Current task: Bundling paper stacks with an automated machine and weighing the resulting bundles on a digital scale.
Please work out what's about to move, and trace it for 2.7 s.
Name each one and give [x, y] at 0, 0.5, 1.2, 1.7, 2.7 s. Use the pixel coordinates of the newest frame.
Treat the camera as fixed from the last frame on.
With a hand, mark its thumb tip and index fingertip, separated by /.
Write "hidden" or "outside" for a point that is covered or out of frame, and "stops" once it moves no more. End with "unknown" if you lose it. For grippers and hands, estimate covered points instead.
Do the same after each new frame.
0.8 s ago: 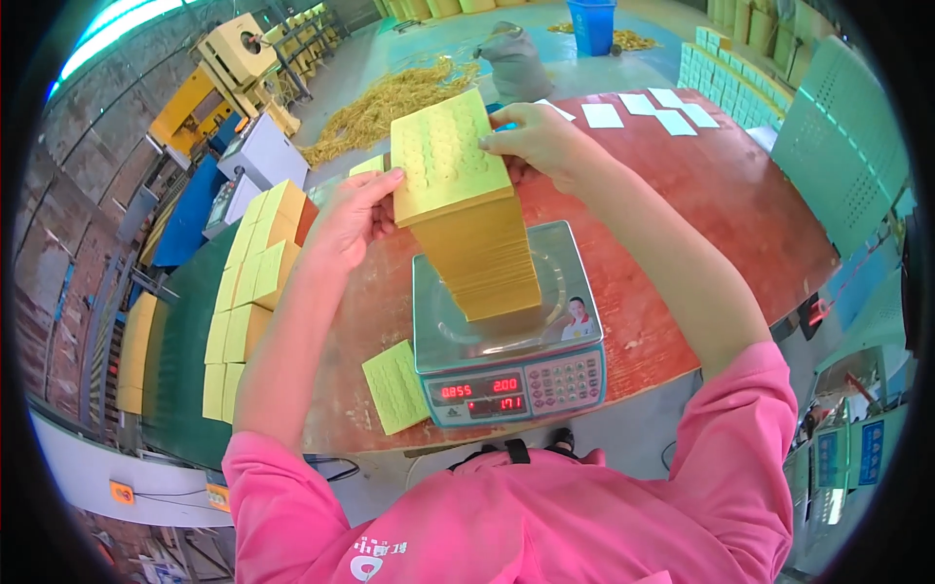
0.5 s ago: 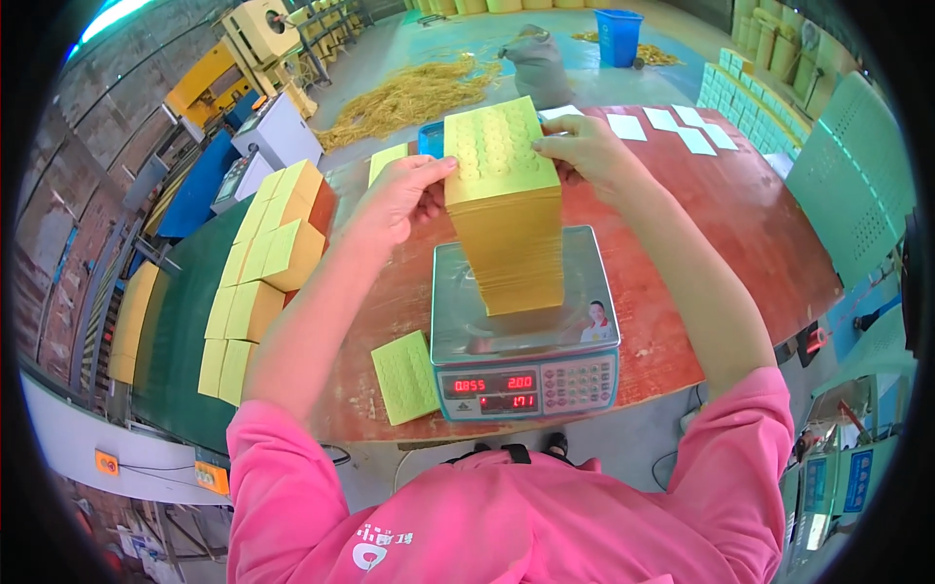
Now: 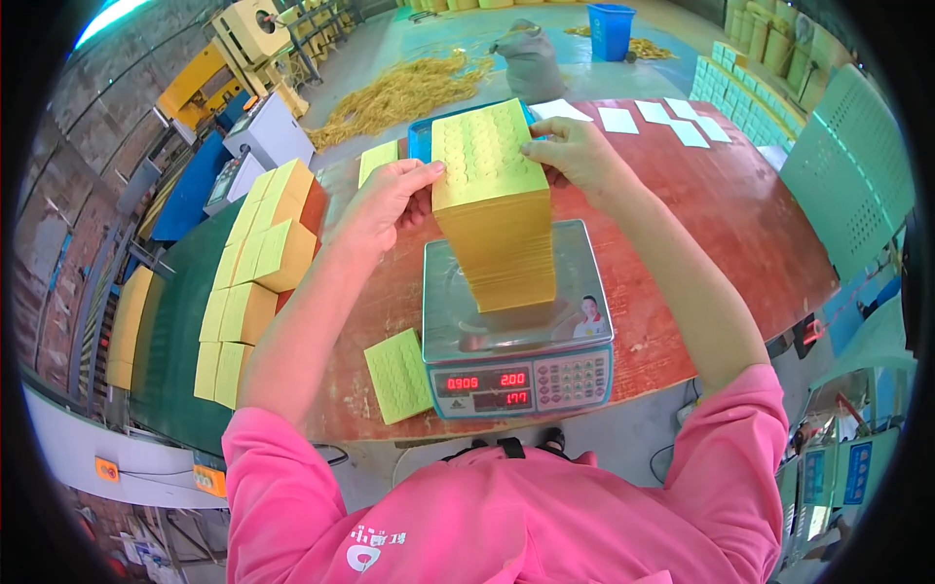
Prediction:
tall yellow paper stack: [494, 209] [507, 243] [507, 243] [507, 243] [493, 244]
left hand: [441, 164]/[430, 187] [422, 187]/[420, 212] [355, 404]/[339, 395] [353, 403]/[338, 394] [446, 190]/[455, 206]
right hand: [523, 148]/[523, 143] [558, 150]/[557, 142] [661, 310]/[660, 291] [662, 307]/[660, 288] [539, 213]/[521, 223]

